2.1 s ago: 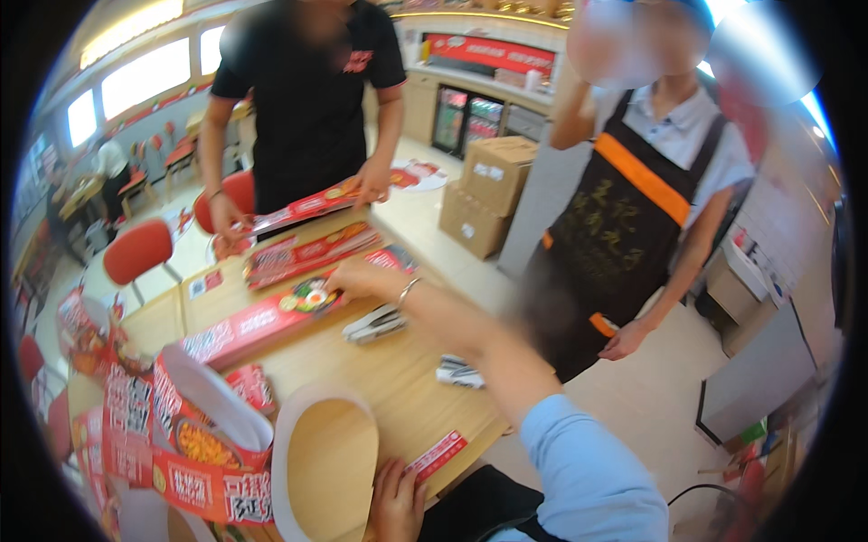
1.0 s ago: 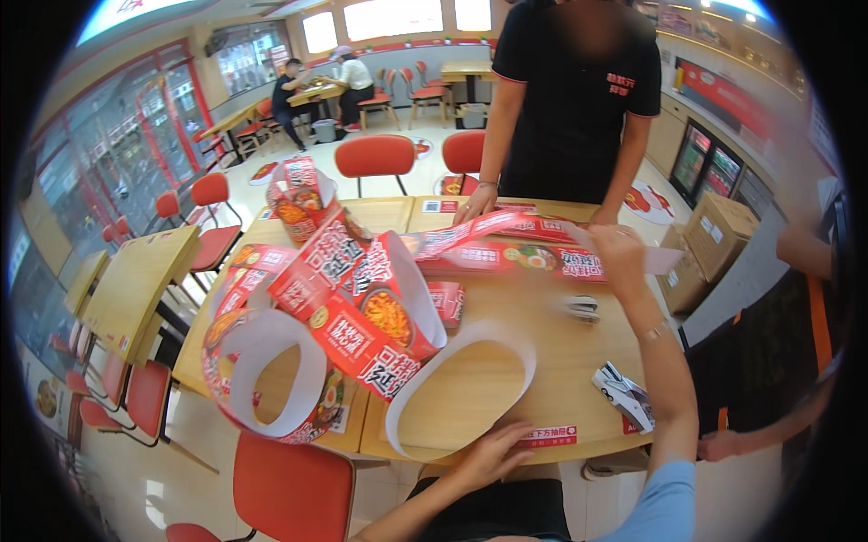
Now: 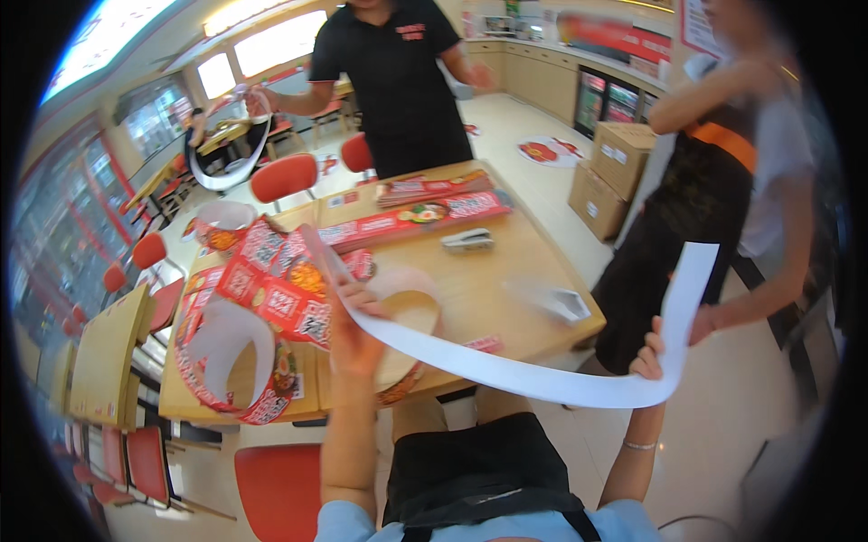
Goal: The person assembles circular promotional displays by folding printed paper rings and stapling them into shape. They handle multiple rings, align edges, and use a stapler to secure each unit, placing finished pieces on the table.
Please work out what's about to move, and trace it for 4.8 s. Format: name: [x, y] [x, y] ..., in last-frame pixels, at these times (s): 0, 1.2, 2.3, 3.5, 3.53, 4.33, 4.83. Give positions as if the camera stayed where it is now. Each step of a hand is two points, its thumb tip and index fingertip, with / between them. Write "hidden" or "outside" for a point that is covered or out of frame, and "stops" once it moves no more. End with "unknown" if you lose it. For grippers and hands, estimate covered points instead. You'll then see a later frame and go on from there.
red printed paper band: [522, 379] [515, 344] [509, 354] [509, 357] [509, 357] [511, 364] [507, 365]
left hand: [329, 296]/[334, 280] [508, 404]/[497, 393] [499, 364]/[502, 336] [504, 361]/[508, 332] [504, 362]/[508, 331] [502, 356]/[507, 341] [497, 355]/[503, 341]
right hand: [672, 337]/[655, 317] [542, 372]/[540, 365] [516, 364]/[525, 355] [524, 353]/[533, 345] [525, 351]/[534, 342] [521, 352]/[526, 346] [521, 346]/[531, 336]

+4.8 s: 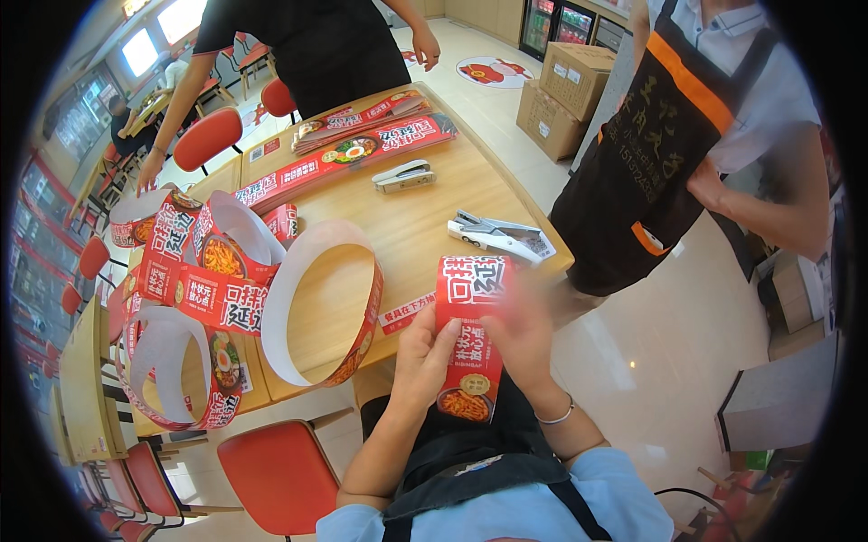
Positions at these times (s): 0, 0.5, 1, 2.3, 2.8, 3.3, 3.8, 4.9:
red printed paper band: [471, 332] [467, 333] [471, 337] [421, 340] [428, 347] [428, 349] [435, 351] [445, 353]
large white stapler: [499, 237] [499, 237] [499, 237] [536, 209] [522, 338] [510, 340] [499, 347] [494, 342]
left hand: [458, 320]/[463, 299] [455, 319]/[462, 303] [459, 319]/[466, 307] [410, 313]/[413, 302] [419, 324]/[421, 311] [423, 330]/[418, 320] [438, 337]/[434, 328] [445, 334]/[445, 322]
right hand: [486, 310]/[497, 295] [494, 312]/[503, 302] [502, 308]/[508, 307] [522, 247]/[525, 227] [542, 344]/[529, 306] [534, 345]/[519, 309] [523, 354]/[506, 314] [520, 335]/[522, 315]

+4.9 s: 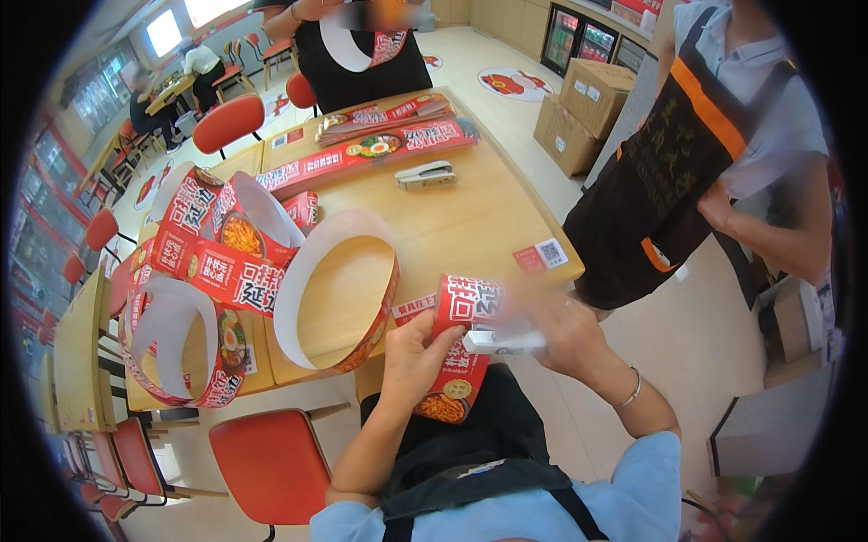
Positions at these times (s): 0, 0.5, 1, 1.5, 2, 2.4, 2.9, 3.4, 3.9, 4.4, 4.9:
red printed paper band: [458, 346] [454, 338] [452, 335] [445, 336] [436, 332] [348, 176] [135, 190] [160, 242] stops
red printed paper band: hidden hidden hidden hidden hidden hidden [356, 153] [356, 153] [360, 150] [404, 96] [545, 279]
large white stapler: [506, 340] [495, 326] [494, 325] [489, 316] [494, 313] [504, 235] stops
left hand: [460, 328]/[459, 317] [451, 314]/[454, 307] [449, 314]/[452, 306] [444, 311]/[443, 304] [430, 296]/[429, 292] [320, 111]/[312, 84] [139, 192]/[135, 181] [148, 245]/[134, 216] [206, 310]/[194, 248] [334, 128]/[369, 134] [449, 278]/[462, 249]
right hand: [530, 336]/[534, 316] [519, 335]/[526, 310] [515, 336]/[522, 309] [507, 333]/[514, 305] [509, 324]/[512, 293] [510, 259]/[523, 229] [463, 218]/[463, 191] [392, 158]/[388, 139] [397, 153]/[398, 144] [434, 114]/[427, 105] [666, 259]/[655, 229]

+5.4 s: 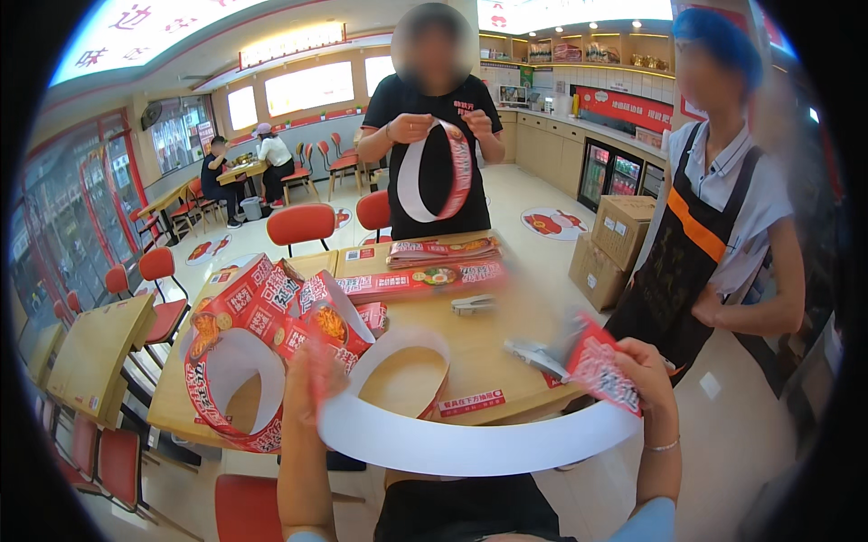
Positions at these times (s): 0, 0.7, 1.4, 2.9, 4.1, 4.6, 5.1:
red printed paper band: [481, 444] [494, 401] [519, 387] [510, 371] stops
left hand: [312, 362]/[326, 357] [491, 392]/[488, 381] [477, 361]/[508, 354] [503, 380]/[514, 342] [506, 380]/[517, 349] [504, 371]/[516, 346] [503, 372]/[507, 345]
right hand: [616, 355]/[609, 355] [545, 394]/[556, 366] [519, 407]/[524, 398] [526, 383]/[532, 382] [526, 383]/[535, 385] [527, 380]/[536, 383] [525, 381]/[527, 377]

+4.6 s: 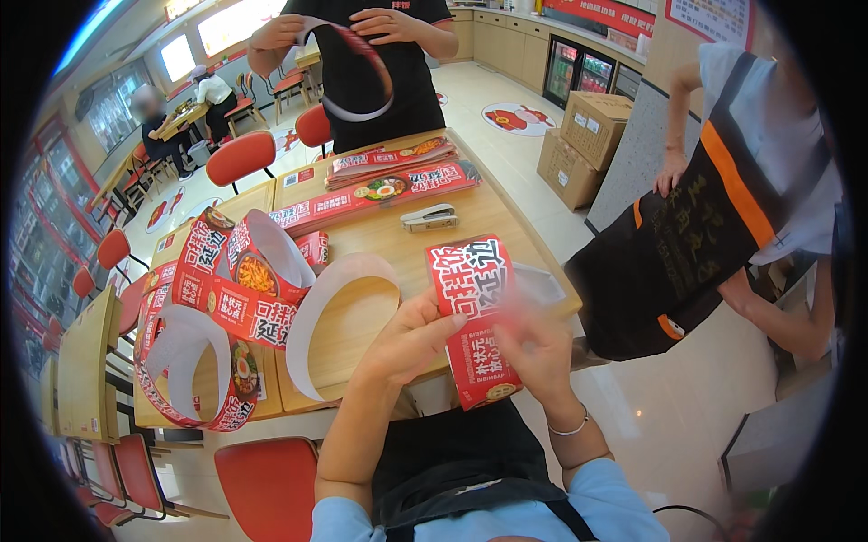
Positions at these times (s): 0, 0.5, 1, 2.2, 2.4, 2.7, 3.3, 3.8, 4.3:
red printed paper band: [475, 320] [477, 322] [476, 322] [440, 319] [437, 322] [432, 322] [438, 323] [450, 322] [449, 324]
large white stapler: [536, 283] [536, 283] [536, 283] [515, 417] [511, 427] [499, 432] [508, 372] [498, 367] [492, 368]
left hand: [465, 321]/[480, 284] [466, 318]/[469, 279] [466, 331]/[470, 319] [431, 327]/[436, 317] [426, 332]/[431, 321] [420, 334]/[424, 322] [423, 349]/[426, 342] [430, 355]/[430, 346] [433, 359]/[435, 352]
right hand: [497, 325]/[509, 329] [495, 325]/[497, 319] [486, 324]/[492, 322] [523, 424]/[495, 410] [511, 446]/[483, 427] [508, 462]/[484, 438] [529, 386]/[524, 346] [522, 380]/[515, 341] [518, 381]/[507, 341]

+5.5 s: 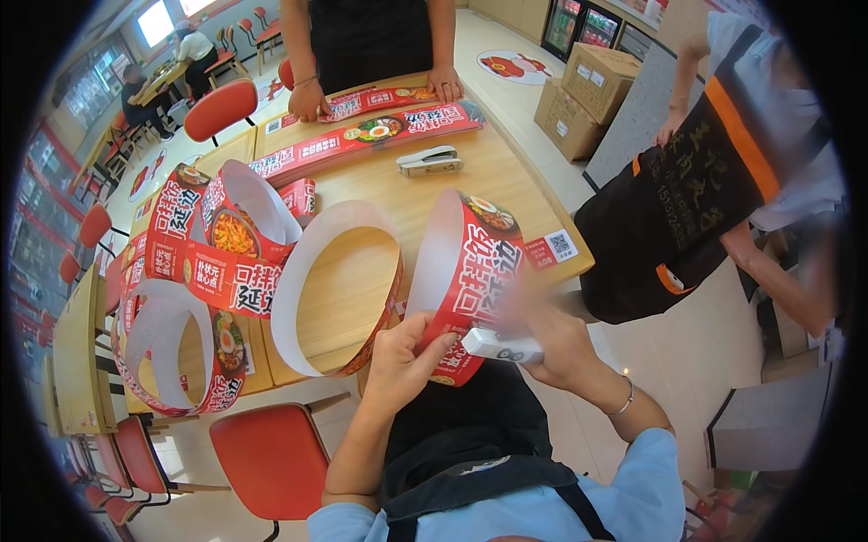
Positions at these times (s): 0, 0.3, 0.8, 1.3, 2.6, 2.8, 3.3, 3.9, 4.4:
red printed paper band: [464, 282] [466, 282] [466, 282] [466, 283] [441, 239] [320, 95] [194, 213] [175, 237] [175, 237]
large white stapler: [503, 346] [504, 346] [504, 344] [503, 347] [538, 256] [513, 206] [498, 204] stops
red and white paper ring: [336, 289] [336, 289] [336, 289] [336, 289] [336, 289] [336, 289] [336, 289] [358, 291] [361, 292]
left hand: [452, 334]/[454, 323] [454, 336]/[455, 322] [453, 336]/[456, 320] [453, 338]/[454, 324] [430, 228]/[425, 220] [312, 36]/[306, 32] [147, 240]/[149, 229] [381, 376]/[384, 352] [397, 331]/[392, 305]
right hand: [518, 352]/[520, 322] [516, 352]/[522, 324] [515, 351]/[521, 321] [515, 354]/[519, 323] [546, 279]/[552, 251] [524, 230]/[535, 202] [427, 164]/[424, 141] [397, 142]/[396, 133] [397, 114]/[394, 108]

